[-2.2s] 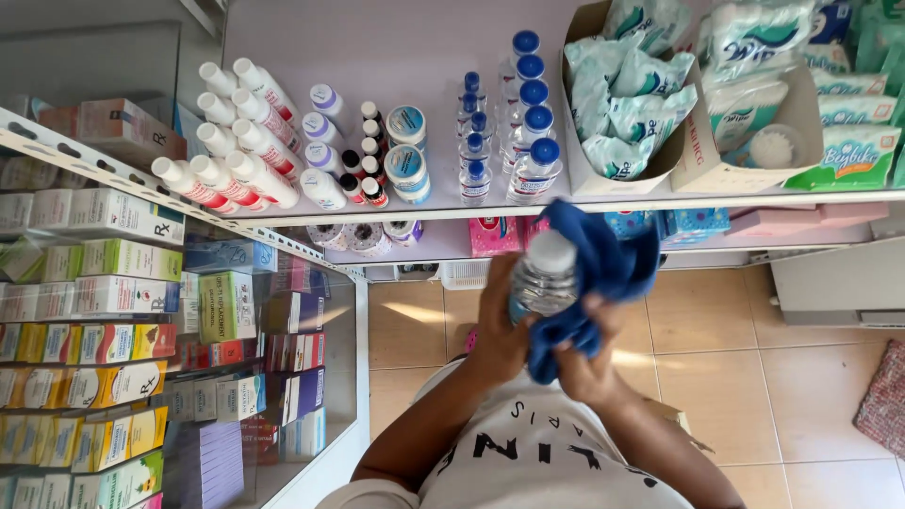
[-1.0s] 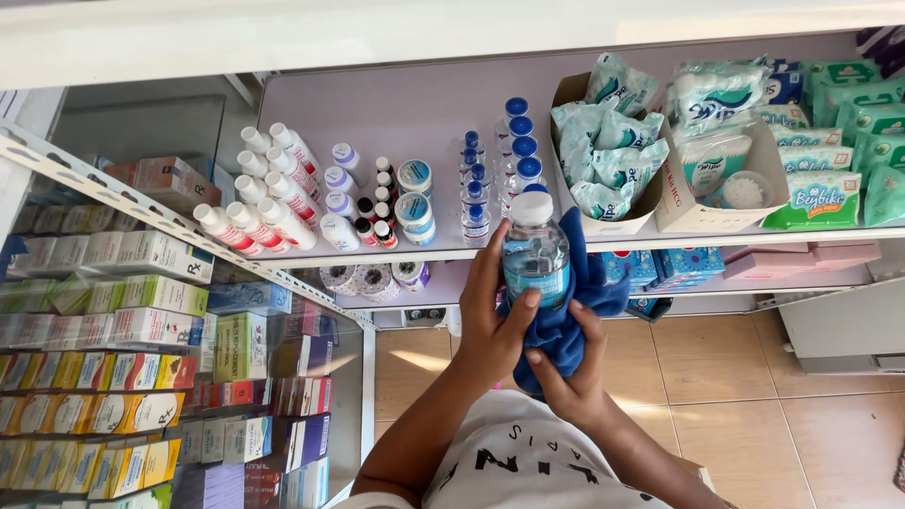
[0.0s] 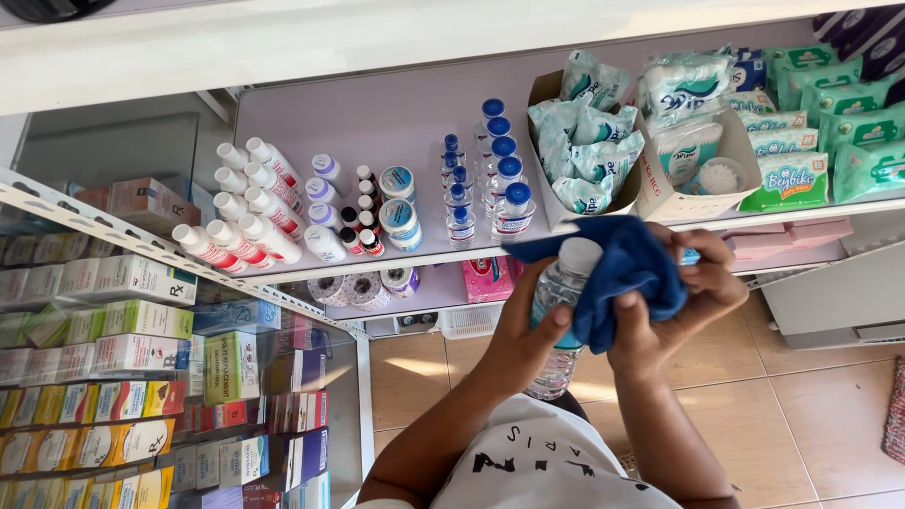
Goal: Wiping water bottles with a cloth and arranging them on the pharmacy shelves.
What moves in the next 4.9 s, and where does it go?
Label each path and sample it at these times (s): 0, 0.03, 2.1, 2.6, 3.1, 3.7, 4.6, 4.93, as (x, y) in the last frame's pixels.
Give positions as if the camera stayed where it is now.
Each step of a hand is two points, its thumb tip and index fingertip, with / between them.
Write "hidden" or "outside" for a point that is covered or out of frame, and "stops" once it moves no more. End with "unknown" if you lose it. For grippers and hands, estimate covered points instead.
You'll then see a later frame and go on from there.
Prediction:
blue cloth: (622, 276) (621, 271) outside hidden hidden outside (591, 362) (708, 401)
clear water bottle with blue label: (560, 311) (561, 311) (649, 187) outside outside outside stops
clear water bottle with blue label: hidden hidden outside outside outside outside (599, 246) (637, 362)
left hand: (560, 306)/(561, 260) (563, 308)/(562, 261) (738, 249)/(700, 146) outside outside unknown
right hand: (598, 306)/(664, 268) (609, 303)/(669, 274) outside unknown

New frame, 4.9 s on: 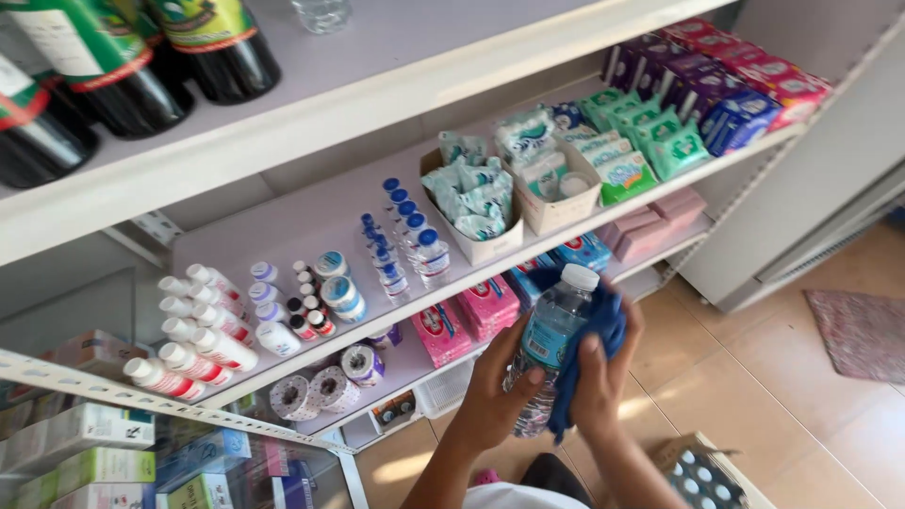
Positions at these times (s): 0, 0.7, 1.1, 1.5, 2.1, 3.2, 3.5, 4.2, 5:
blue cloth: (591, 339) (624, 370) (629, 377) (551, 427) (499, 385) (602, 369) (552, 426) (539, 448) (540, 475)
clear water bottle with blue label: (550, 344) (573, 392) (572, 400) (515, 385) (486, 364) (558, 371) (539, 349) (534, 343) (601, 368)
left hand: (541, 372)/(530, 311) (599, 452)/(570, 343) (568, 412)/(567, 350) (505, 428)/(512, 354) (462, 382)/(469, 343) (549, 390)/(550, 332) (525, 375)/(535, 334) (494, 327)/(541, 302) (612, 412)/(577, 326)
right hand: (587, 338)/(611, 288) (598, 375)/(632, 349) (594, 381)/(629, 356) (521, 453)/(567, 430) (500, 387)/(510, 358) (582, 383)/(633, 323) (545, 433)/(594, 387) (558, 436)/(580, 364) (586, 418)/(580, 393)

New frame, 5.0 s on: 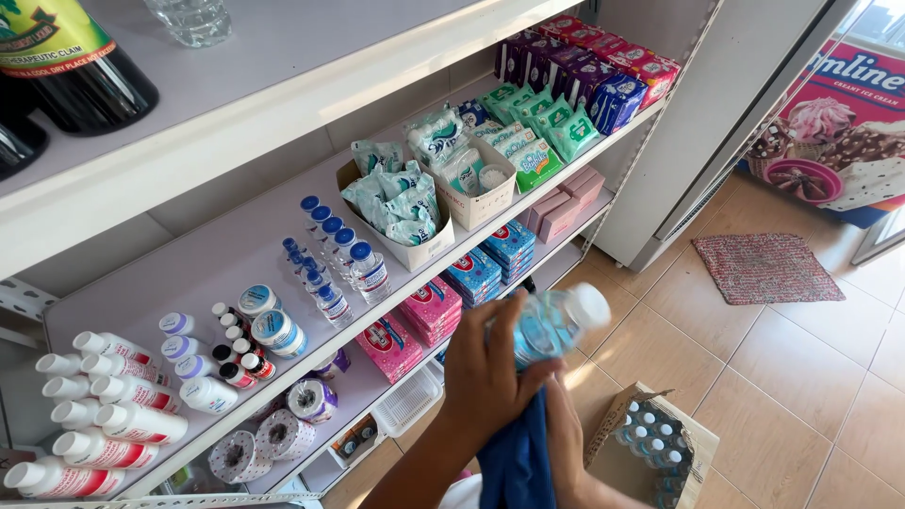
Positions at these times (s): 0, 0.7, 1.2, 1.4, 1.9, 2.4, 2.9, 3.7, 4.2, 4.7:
blue cloth: (515, 452) (569, 359) (563, 319) (574, 324) (495, 383) (442, 258) (337, 34) (313, 39) outside outside
clear water bottle with blue label: (546, 331) (537, 383) (530, 353) (534, 349) (469, 323) (388, 149) outside outside outside outside
left hand: (563, 367)/(515, 295) (537, 386)/(542, 339) (560, 383)/(528, 314) (545, 381)/(535, 319) (422, 335)/(452, 274) (404, 211)/(357, 151) outside outside outside outside
right hand: (544, 386)/(533, 365) (565, 342)/(567, 294) (553, 325)/(566, 312) (583, 358)/(618, 329) (466, 406)/(517, 332) (425, 257)/(450, 180) outside (247, 17)/outside outside outside

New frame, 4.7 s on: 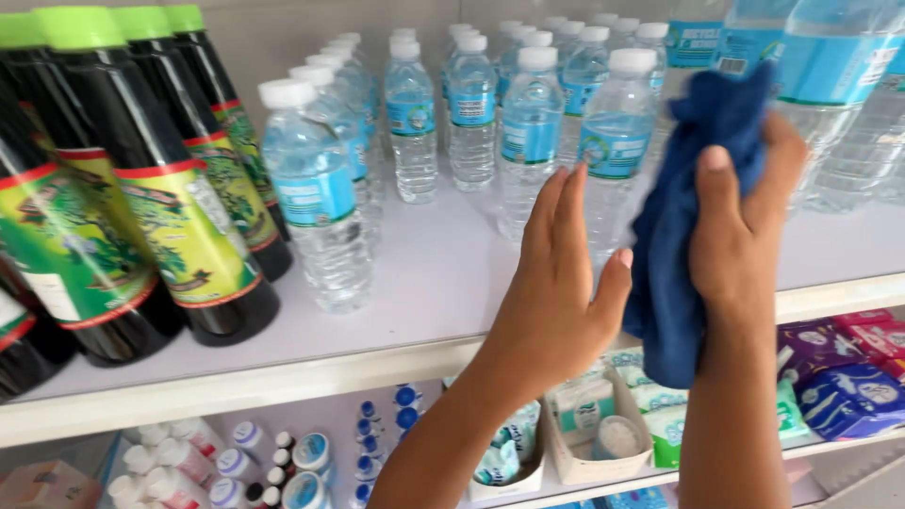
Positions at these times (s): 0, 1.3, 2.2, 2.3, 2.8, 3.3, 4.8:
blue cloth: (686, 226) outside outside outside outside outside outside
clear water bottle with blue label: (615, 153) (509, 507) outside outside outside outside outside
left hand: (622, 257)/(576, 168) outside/(494, 499) outside outside outside outside outside
right hand: (730, 160)/(774, 119) outside/(572, 490) outside outside outside outside outside

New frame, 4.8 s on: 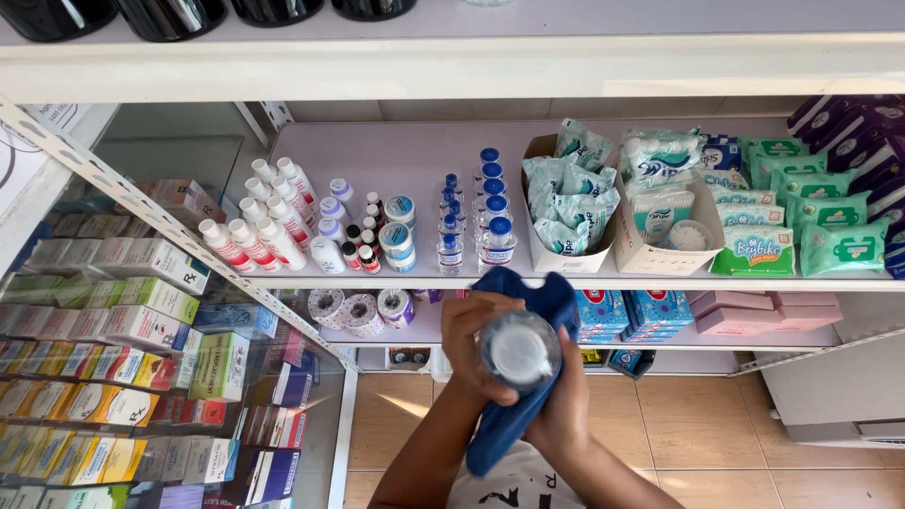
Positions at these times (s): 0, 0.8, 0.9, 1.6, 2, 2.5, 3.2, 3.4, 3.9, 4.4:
blue cloth: (526, 382) (514, 415) (537, 379) (576, 286) (707, 90) (714, 19) (610, 34) (603, 44) (609, 52) (600, 53)
clear water bottle with blue label: (518, 353) (536, 330) (541, 306) (544, 326) (535, 176) outside outside outside outside outside
left hand: (512, 395)/(499, 311) (544, 377)/(500, 296) (547, 350)/(505, 284) (548, 342)/(534, 287) (541, 223)/(514, 143) outside outside outside outside outside
right hand: (567, 339)/(536, 321) (542, 373)/(546, 342) (537, 378)/(569, 334) (581, 285)/(606, 269) (704, 150)/(746, 131) outside outside outside outside outside

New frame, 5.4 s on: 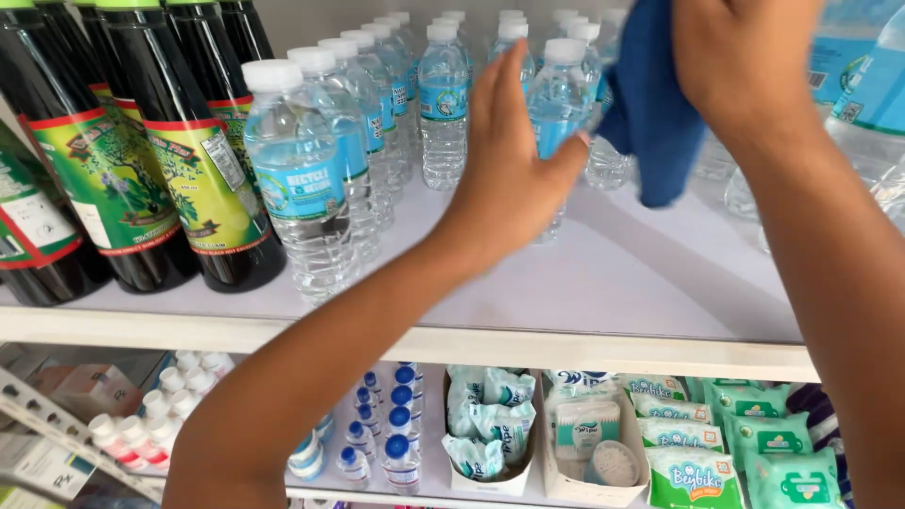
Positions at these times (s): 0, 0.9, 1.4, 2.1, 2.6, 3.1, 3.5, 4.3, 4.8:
blue cloth: (653, 106) (569, 373) outside outside outside outside outside outside outside
clear water bottle with blue label: (560, 124) (539, 403) outside outside outside outside outside outside outside
left hand: (582, 149)/(521, 47) (528, 457)/(474, 346) outside/(370, 495) outside outside outside outside outside/(316, 495) outside
right hand: outside/(692, 6) (632, 451)/(670, 416) outside outside outside outside outside outside outside

